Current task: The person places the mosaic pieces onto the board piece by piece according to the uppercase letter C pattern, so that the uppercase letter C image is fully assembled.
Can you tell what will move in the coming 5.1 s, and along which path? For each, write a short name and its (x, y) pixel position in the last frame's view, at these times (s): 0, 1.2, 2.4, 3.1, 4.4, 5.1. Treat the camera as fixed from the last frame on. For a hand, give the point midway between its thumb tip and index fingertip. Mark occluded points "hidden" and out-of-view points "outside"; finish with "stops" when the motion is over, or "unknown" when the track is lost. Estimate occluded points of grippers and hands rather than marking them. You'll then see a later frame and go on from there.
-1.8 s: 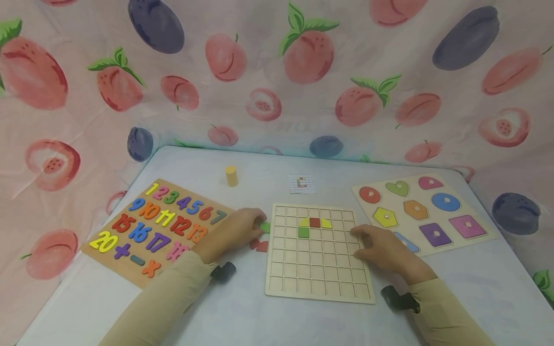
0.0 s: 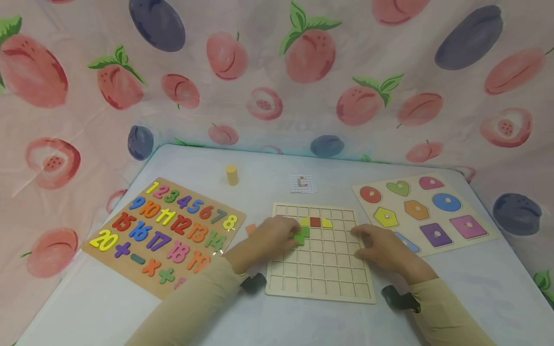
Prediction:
left hand: (300, 236) (306, 240) (307, 240) (308, 239) (273, 225) (260, 231)

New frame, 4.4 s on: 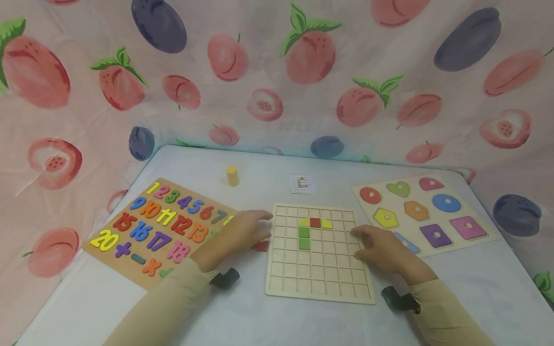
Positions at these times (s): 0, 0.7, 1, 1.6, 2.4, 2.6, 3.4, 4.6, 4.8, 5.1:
red quarter-circle tile: hidden (255, 243) (256, 243) (255, 243) (253, 243) (253, 244) (253, 242) (285, 244) (291, 245) (297, 248)
left hand: (273, 225) (260, 232) (258, 237) (259, 241) (258, 241) (258, 241) (261, 244) (292, 247) (298, 248) (304, 249)

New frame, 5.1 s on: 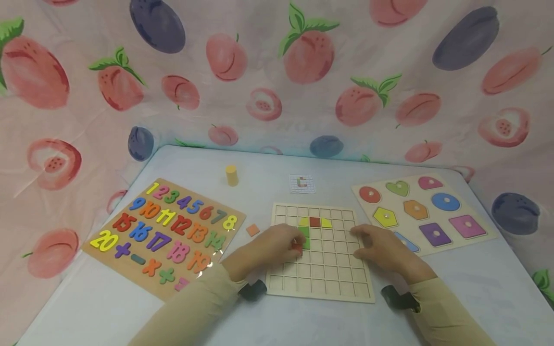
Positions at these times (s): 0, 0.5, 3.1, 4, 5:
red quarter-circle tile: (297, 248) (301, 253) stops
left hand: (304, 249) (308, 253) (310, 254) (308, 252) (262, 226)

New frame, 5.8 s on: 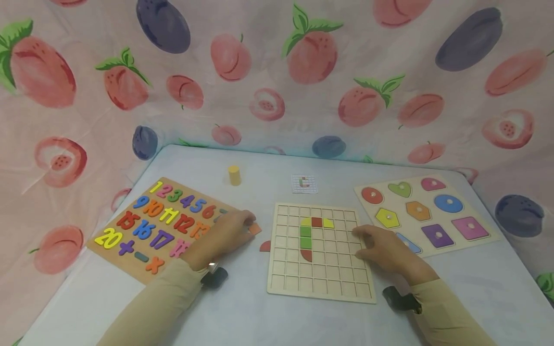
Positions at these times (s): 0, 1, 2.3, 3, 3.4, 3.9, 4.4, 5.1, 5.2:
orange square tile: (255, 230) (253, 229) (256, 230) (268, 233) (277, 235) (289, 234) (299, 238) (309, 244) (309, 244)
wooden grid board: (319, 252) (319, 252) (318, 248) (314, 245) stops
left hand: (256, 227) (254, 225) (257, 227) (267, 230) (279, 231) (290, 232) (301, 234) (310, 239) (310, 239)

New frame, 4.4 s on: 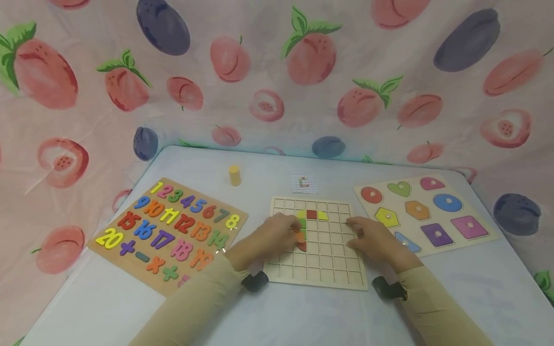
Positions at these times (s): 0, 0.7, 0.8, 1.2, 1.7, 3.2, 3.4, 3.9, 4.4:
orange square tile: (299, 237) (309, 243) (308, 244) (311, 244) stops
left hand: (300, 234) (309, 239) (310, 239) (313, 239) (314, 242) (297, 229) (289, 226) (272, 226) (265, 232)

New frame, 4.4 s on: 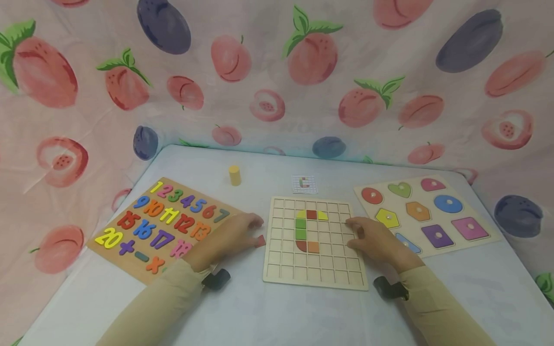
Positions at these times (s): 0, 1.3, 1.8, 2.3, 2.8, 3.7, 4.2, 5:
red quarter-circle tile: (261, 239) (260, 240) (258, 239) (257, 236) (255, 236) (258, 240) (260, 239) (278, 234)
left hand: (265, 232) (265, 237) (265, 238) (266, 237) (265, 238) (261, 237) (264, 236) (281, 233)

